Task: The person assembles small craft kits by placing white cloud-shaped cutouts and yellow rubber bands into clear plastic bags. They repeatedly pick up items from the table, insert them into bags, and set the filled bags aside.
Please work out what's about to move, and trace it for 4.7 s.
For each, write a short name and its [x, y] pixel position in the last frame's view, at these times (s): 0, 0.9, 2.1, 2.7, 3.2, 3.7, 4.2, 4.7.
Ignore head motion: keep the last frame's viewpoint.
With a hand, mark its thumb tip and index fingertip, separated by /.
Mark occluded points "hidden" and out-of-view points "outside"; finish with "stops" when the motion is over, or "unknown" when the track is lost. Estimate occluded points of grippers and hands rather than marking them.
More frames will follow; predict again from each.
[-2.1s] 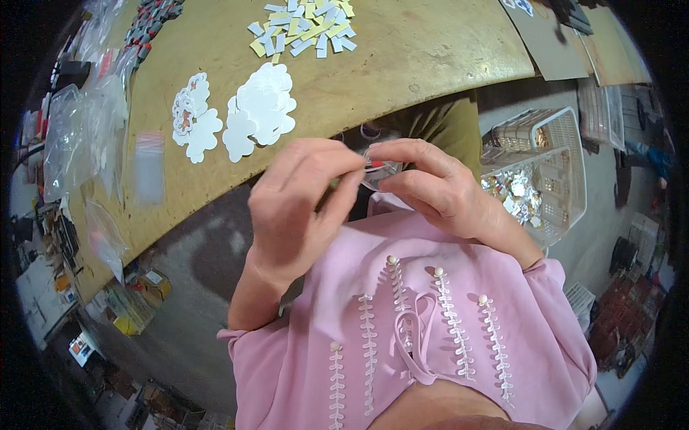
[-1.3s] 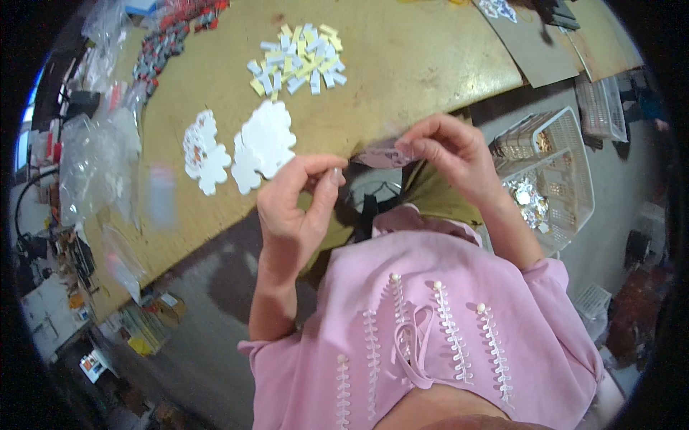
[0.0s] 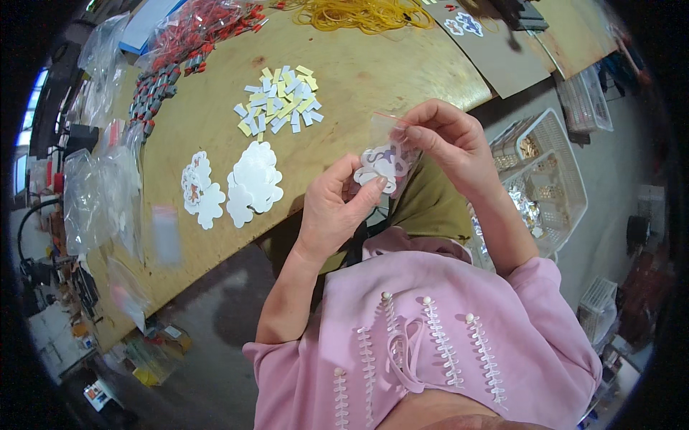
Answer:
clear zip bag with cloud cutouts: [388, 159] [381, 171] [386, 198] [384, 181] [377, 207] [380, 205] [384, 204] [388, 202]
left hand: [382, 181]/[379, 172] [374, 195]/[364, 182] [356, 186]/[369, 199] [362, 190]/[376, 178] [358, 200]/[348, 196] [349, 199]/[341, 198] [276, 107]/[277, 101] [276, 84]/[272, 81]
right hand: [408, 131]/[400, 126] [402, 178]/[391, 176] [438, 205]/[410, 193] [414, 189]/[404, 181] [419, 239]/[406, 231] [420, 232]/[413, 224] [419, 218]/[412, 206] [417, 216]/[410, 203]

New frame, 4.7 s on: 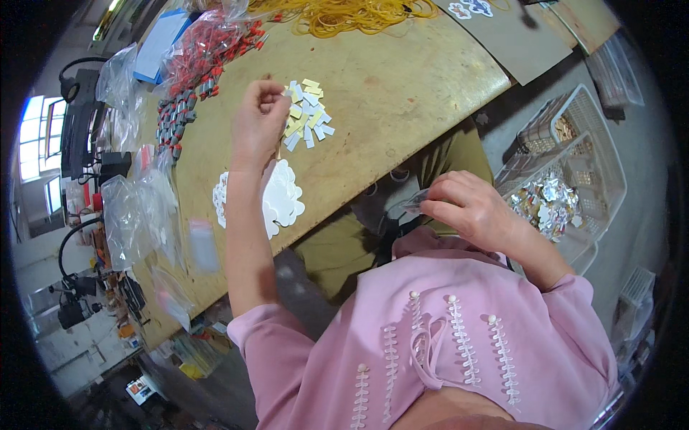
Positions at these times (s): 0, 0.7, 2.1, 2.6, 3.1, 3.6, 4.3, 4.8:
clear zip bag with cloud cutouts: [409, 207] [400, 195] [416, 192] [410, 191] [409, 198] [405, 201] [401, 209] [386, 210]
small bunch of yellow rubber bands: hidden hidden hidden [335, 44] [345, 81] [370, 123] [378, 166] [373, 192]
left hand: [288, 97]/[285, 94] [288, 97]/[286, 96] [373, 21]/[374, 11] [327, 50]/[327, 47] [334, 76]/[334, 73] [346, 126]/[356, 123] [360, 169]/[365, 165] [352, 197]/[353, 188]
right hand: [439, 219]/[431, 207] [428, 212]/[421, 200] [438, 211]/[429, 197] [429, 208]/[426, 197] [429, 214]/[422, 205] [427, 219]/[422, 208] [422, 226]/[417, 215] [414, 224]/[401, 214]

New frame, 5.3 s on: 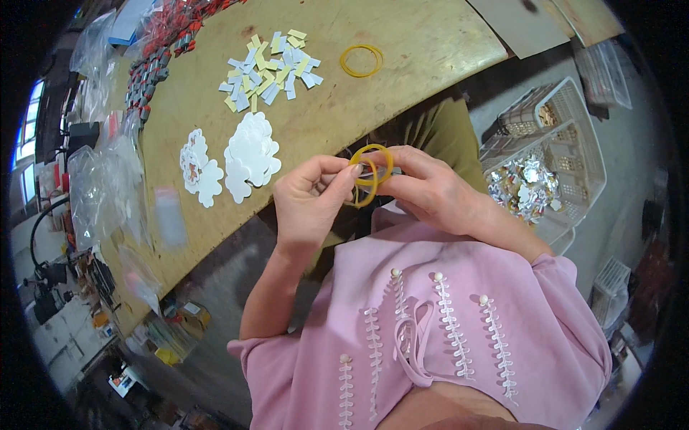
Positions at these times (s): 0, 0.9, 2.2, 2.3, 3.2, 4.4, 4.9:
clear zip bag with cloud cutouts: [371, 178] [364, 219] [348, 192] [349, 189] [353, 185] [484, 135] hidden
small bunch of yellow rubber bands: [369, 173] [365, 218] [351, 186] [349, 186] [353, 189] hidden hidden
left hand: [354, 171]/[353, 167] [362, 254]/[345, 229] [344, 203]/[335, 183] [338, 194]/[334, 187] [334, 186]/[333, 184] [303, 201]/[300, 206] [183, 210]/[179, 211]
right hand: [395, 202]/[377, 185] [379, 229]/[369, 225] [377, 188]/[363, 185] [373, 187]/[360, 183] [366, 172]/[359, 156] [484, 98]/[478, 99] [476, 146]/[475, 143]

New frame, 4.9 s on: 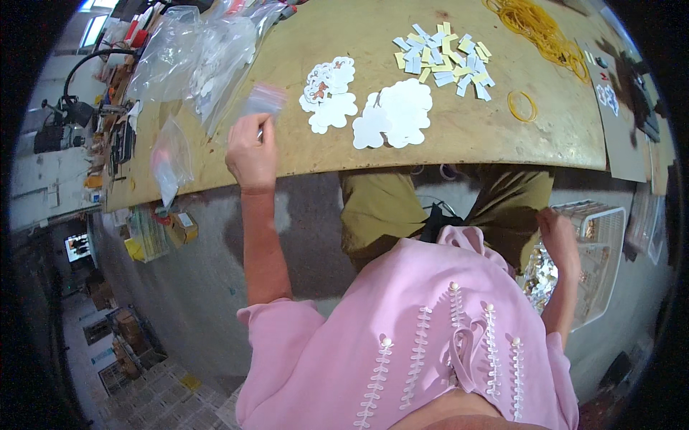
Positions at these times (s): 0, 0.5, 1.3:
empty clear zip bag: [258, 112] [378, 150] [447, 175]
left hand: [268, 120]/[264, 118] [363, 166]/[368, 165] [446, 206]/[439, 195]
right hand: [540, 220]/[540, 218] [441, 157]/[425, 182] [448, 190]/[447, 208]

